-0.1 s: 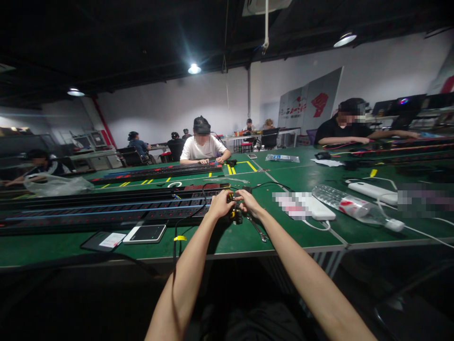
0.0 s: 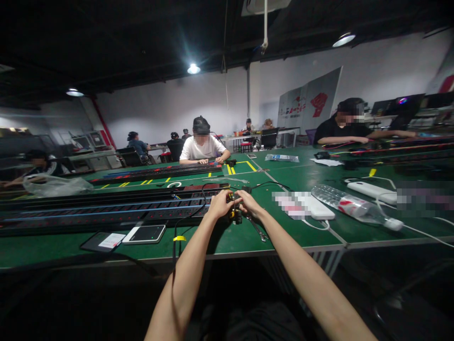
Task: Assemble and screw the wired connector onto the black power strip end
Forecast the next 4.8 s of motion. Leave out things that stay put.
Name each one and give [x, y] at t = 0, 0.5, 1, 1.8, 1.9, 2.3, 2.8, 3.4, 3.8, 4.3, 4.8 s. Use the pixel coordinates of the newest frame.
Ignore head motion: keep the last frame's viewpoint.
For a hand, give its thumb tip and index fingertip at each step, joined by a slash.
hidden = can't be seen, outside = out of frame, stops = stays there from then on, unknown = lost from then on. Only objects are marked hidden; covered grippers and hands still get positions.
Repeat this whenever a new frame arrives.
right hand: [237, 191]/[235, 194] [236, 192]/[234, 192] [234, 200]/[235, 189] [232, 198]/[235, 194] [231, 198]/[235, 195] [233, 200]/[233, 199] [233, 196]/[233, 199] [234, 196]/[233, 199] [233, 197]/[234, 202] stops

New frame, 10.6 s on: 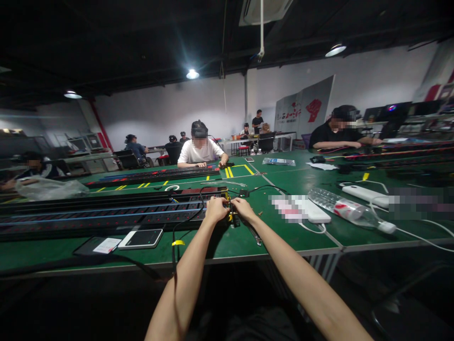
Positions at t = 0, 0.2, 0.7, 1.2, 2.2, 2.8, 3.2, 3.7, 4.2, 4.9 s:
small metal wrench: [257, 238] [257, 238] [257, 238] [257, 238] [257, 238] [257, 238] [256, 236] [254, 216] [245, 189] [236, 196]
right hand: [232, 201]/[231, 206] [232, 203]/[230, 205] [231, 201]/[231, 207] [232, 203]/[230, 206] [233, 203]/[232, 197] [251, 231]/[253, 223] [252, 239]/[254, 234] [256, 225]/[257, 226] [239, 194]/[239, 195] [229, 197]/[232, 196]

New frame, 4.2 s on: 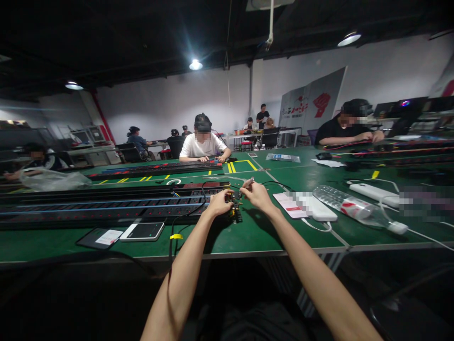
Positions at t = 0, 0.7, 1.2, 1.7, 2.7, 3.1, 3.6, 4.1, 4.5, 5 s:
small metal wrench: [248, 185] [239, 191] [240, 190] [239, 189] [239, 194] [238, 193] [242, 185] [239, 192] [239, 197] [240, 186]
right hand: [241, 189]/[242, 191] [231, 192]/[234, 192] [234, 193]/[236, 193] [234, 186]/[238, 194] [232, 195]/[233, 195] [232, 190]/[236, 193] [236, 184]/[239, 190] [233, 192]/[236, 194] [233, 198]/[236, 199] [234, 186]/[238, 191]

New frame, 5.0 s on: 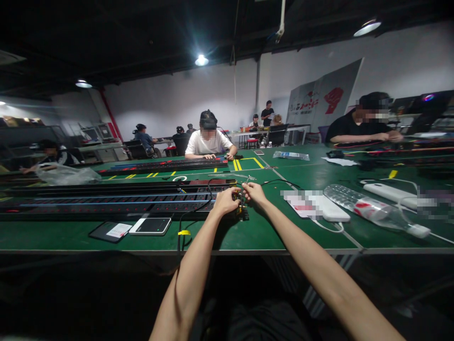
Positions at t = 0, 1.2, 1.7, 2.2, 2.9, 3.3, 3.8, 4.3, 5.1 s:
small metal wrench: [247, 184] [246, 197] [248, 183] [248, 191] [245, 198] [247, 189] stops
right hand: [241, 183]/[245, 188] [244, 199]/[242, 197] [241, 185]/[243, 188] [247, 181]/[248, 186] [244, 198]/[240, 195] [243, 190]/[242, 191] [242, 183]/[244, 189] [241, 190]/[241, 192] [242, 185]/[243, 190]

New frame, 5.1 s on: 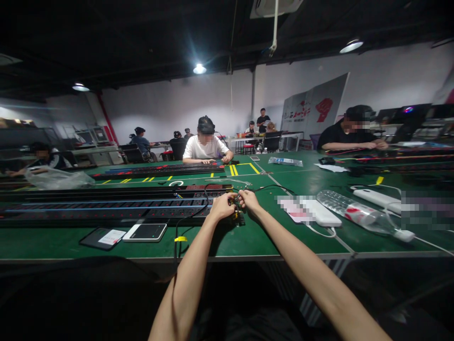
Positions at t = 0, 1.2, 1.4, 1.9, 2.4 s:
right hand: [238, 190]/[240, 195] [235, 200]/[235, 201] [237, 192]/[238, 195] [242, 188]/[242, 194] [236, 194]/[236, 196]

